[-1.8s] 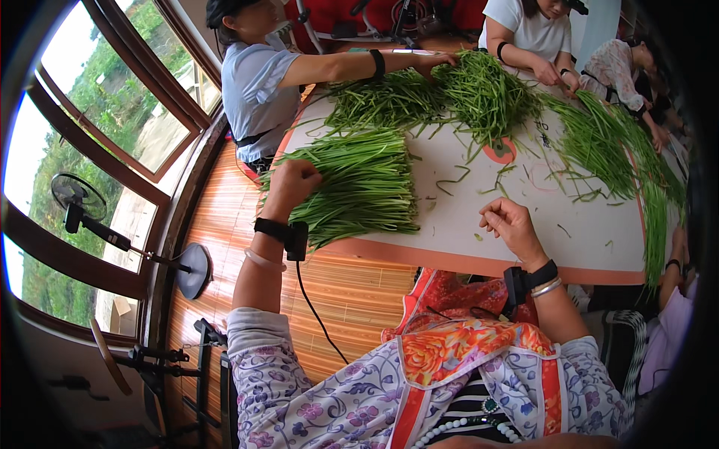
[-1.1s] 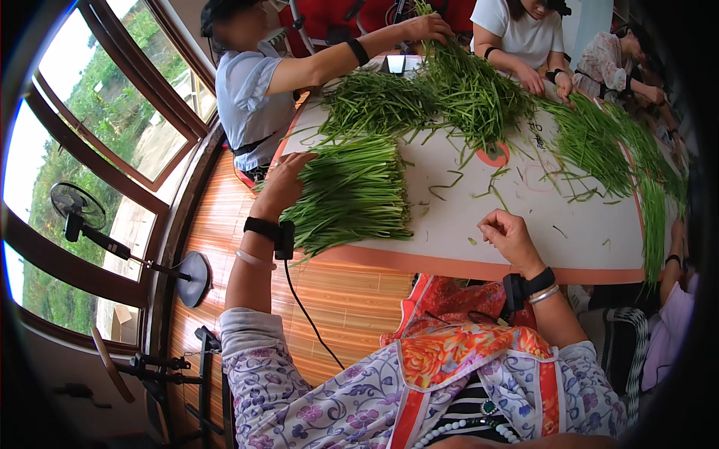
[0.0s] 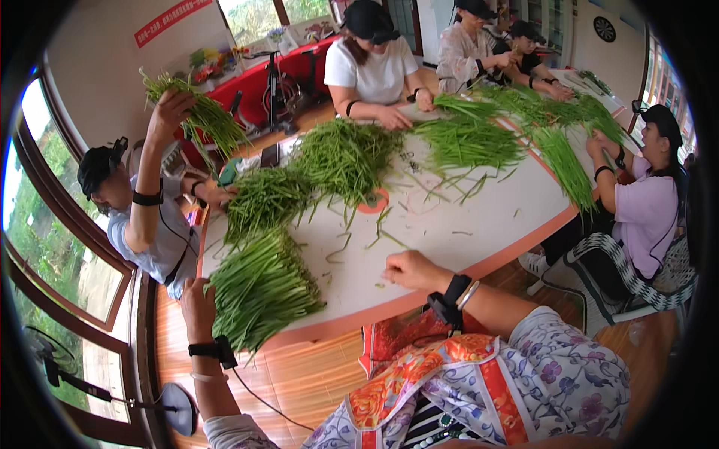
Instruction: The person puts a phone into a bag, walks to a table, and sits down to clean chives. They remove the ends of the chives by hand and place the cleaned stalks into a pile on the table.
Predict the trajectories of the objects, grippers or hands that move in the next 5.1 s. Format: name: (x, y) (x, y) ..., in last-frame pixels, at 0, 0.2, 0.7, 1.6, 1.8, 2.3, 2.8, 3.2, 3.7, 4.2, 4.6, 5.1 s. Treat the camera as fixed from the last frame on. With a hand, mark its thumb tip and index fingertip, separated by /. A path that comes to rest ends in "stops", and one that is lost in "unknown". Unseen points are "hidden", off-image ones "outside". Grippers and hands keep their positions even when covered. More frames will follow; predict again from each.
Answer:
straight chive leaf scrap: (393, 238) (393, 238) (393, 238) (374, 203) hidden hidden hidden hidden hidden hidden hidden hidden
small clump of chive trimmings: (433, 191) (433, 191) (433, 191) (433, 191) (433, 191) (433, 191) (433, 191) (433, 191) (433, 191) (433, 191) (427, 166) (386, 187)
left hand: (210, 286)/(208, 281) (230, 280)/(230, 282) (370, 304)/(365, 303) (373, 292)/(369, 293) (373, 293)/(368, 295) stops
right hand: (384, 271)/(394, 271) (390, 253)/(405, 259) (422, 268)/(422, 270) (390, 220)/(381, 210) (388, 252)/(382, 251) (355, 248)/(346, 244) (355, 227)/(344, 219) (429, 216)/(424, 206) (391, 213)/(376, 199) (408, 197)/(405, 189) (431, 180)/(430, 176) (390, 199)/(385, 193)

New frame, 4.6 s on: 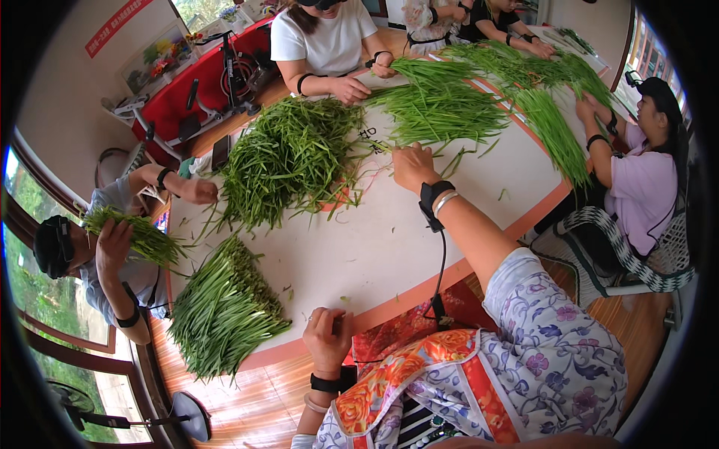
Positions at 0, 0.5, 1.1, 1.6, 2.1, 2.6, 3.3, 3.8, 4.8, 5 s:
small clump of chive trimmings: (391, 148) (343, 180) hidden hidden hidden hidden hidden hidden hidden hidden
left hand: (347, 311)/(341, 312) (344, 311)/(340, 312) (345, 314)/(340, 314) (344, 312)/(339, 312) (343, 317)/(338, 317) (340, 367)/(343, 362) (359, 403)/(363, 392) (362, 395)/(366, 385) (356, 403)/(361, 391) (358, 404)/(362, 391)
right hand: (399, 163)/(396, 158) (352, 191)/(346, 183) (406, 206)/(411, 203) (345, 202)/(337, 195) (379, 218)/(380, 217) (435, 214)/(446, 225) (461, 271)/(458, 268) (476, 290)/(465, 291) (479, 342)/(468, 332) (481, 345)/(467, 333)

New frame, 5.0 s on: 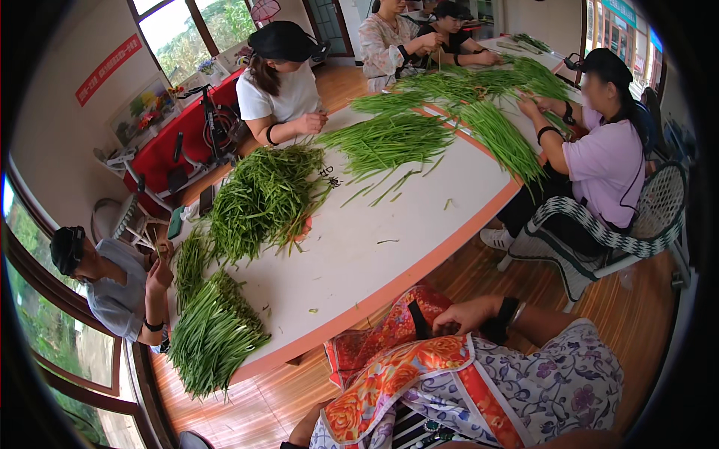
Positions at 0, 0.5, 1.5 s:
left hand: (339, 409)/(343, 399) (359, 403)/(357, 387) (348, 364)/(353, 362)
right hand: (449, 343)/(436, 335) (454, 332)/(446, 331) (418, 308)/(410, 309)

